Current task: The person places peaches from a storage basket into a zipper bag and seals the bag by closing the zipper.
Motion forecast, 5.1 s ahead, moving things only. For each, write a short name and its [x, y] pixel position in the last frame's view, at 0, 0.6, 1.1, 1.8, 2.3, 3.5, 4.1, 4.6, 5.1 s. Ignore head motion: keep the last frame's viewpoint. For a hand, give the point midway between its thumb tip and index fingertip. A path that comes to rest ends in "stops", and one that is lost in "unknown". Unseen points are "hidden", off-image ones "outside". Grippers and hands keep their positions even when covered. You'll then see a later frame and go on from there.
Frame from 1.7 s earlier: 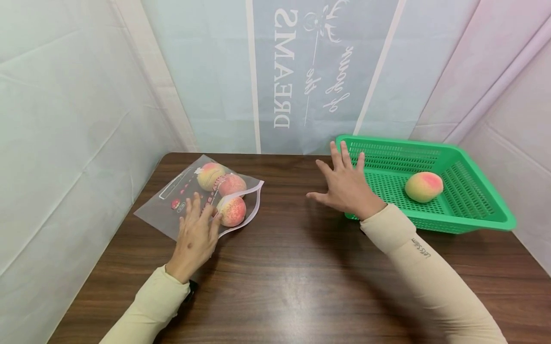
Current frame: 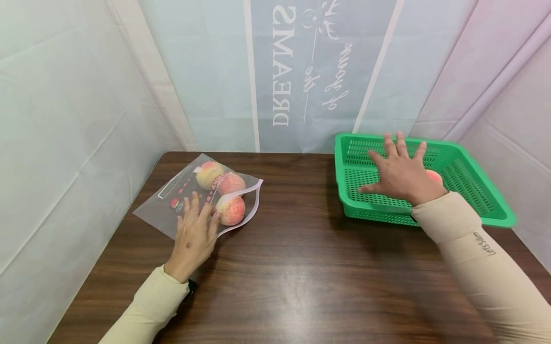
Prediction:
yellow-pink peach: [434, 180] [434, 180] [434, 180] [434, 180] [434, 180] [418, 181] [420, 182] [417, 184] [415, 183]
right hand: [370, 172] [391, 174] [404, 176] [418, 178] [424, 182] [437, 179] [437, 179] [431, 180] [427, 179]

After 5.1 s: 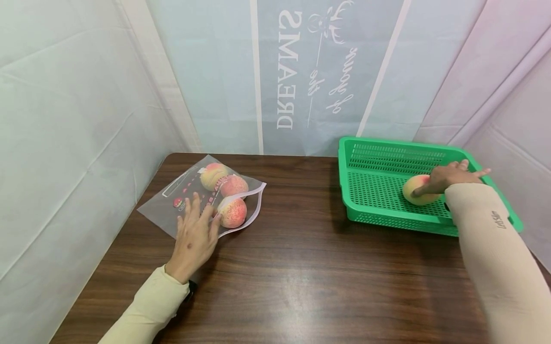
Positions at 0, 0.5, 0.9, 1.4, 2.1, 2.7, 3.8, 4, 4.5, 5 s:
yellow-pink peach: [420, 190] [418, 187] [413, 183] [402, 179] [394, 175] [383, 173] [363, 176] [358, 178] [346, 181] [331, 186]
right hand: [432, 184] [430, 182] [426, 182] [417, 182] [408, 181] [398, 181] [378, 180] [371, 180] [357, 182] [344, 186]

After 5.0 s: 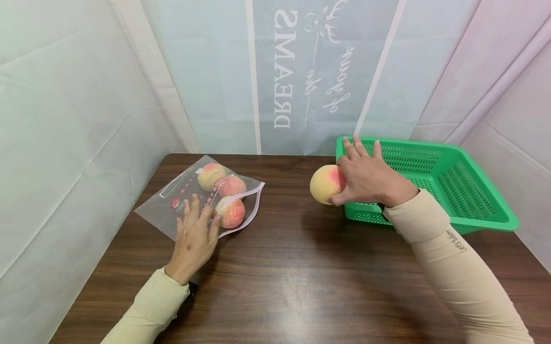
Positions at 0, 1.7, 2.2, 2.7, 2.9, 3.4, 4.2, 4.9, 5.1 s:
yellow-pink peach: [328, 184] [298, 207] [288, 211] [276, 216] [274, 216] [266, 218] [256, 219] [245, 214] [242, 214]
right hand: [341, 185] [309, 209] [299, 214] [286, 219] [284, 219] [276, 221] [264, 220] [253, 214] [252, 214]

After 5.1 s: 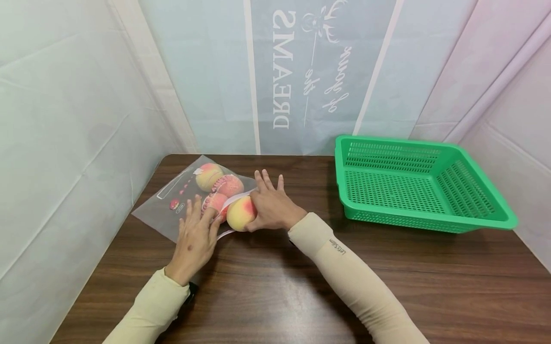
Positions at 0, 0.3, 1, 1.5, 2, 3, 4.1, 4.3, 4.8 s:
yellow-pink peach: [242, 214] [240, 214] [232, 214] [226, 211] [226, 210] [230, 211] stops
left hand: [221, 221] [222, 220] [223, 220] [222, 221] [222, 221] [224, 240] [213, 262] [212, 262] [209, 263]
right hand: [251, 215] [248, 215] [239, 217] [233, 214] [231, 210] [244, 212] [235, 225] [234, 231] [224, 240]

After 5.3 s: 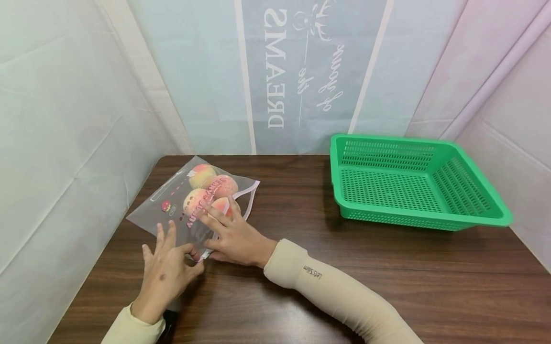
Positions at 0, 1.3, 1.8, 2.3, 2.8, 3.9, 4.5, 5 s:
right hand: [211, 253] [208, 254] [212, 250] [215, 246] [218, 244] [223, 235] [227, 233] [230, 230]

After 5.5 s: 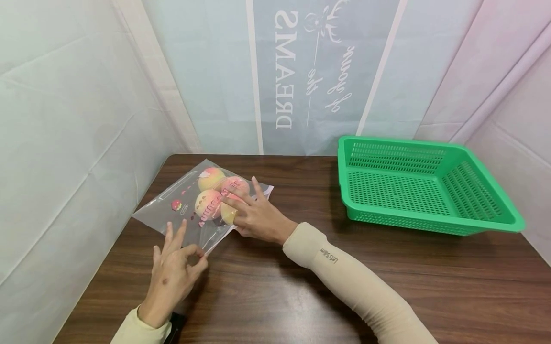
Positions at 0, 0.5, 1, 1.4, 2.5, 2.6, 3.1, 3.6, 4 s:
right hand: [239, 226] [239, 228] [238, 227] [242, 223] [246, 221] [247, 221] [247, 216] [251, 219] [254, 220]

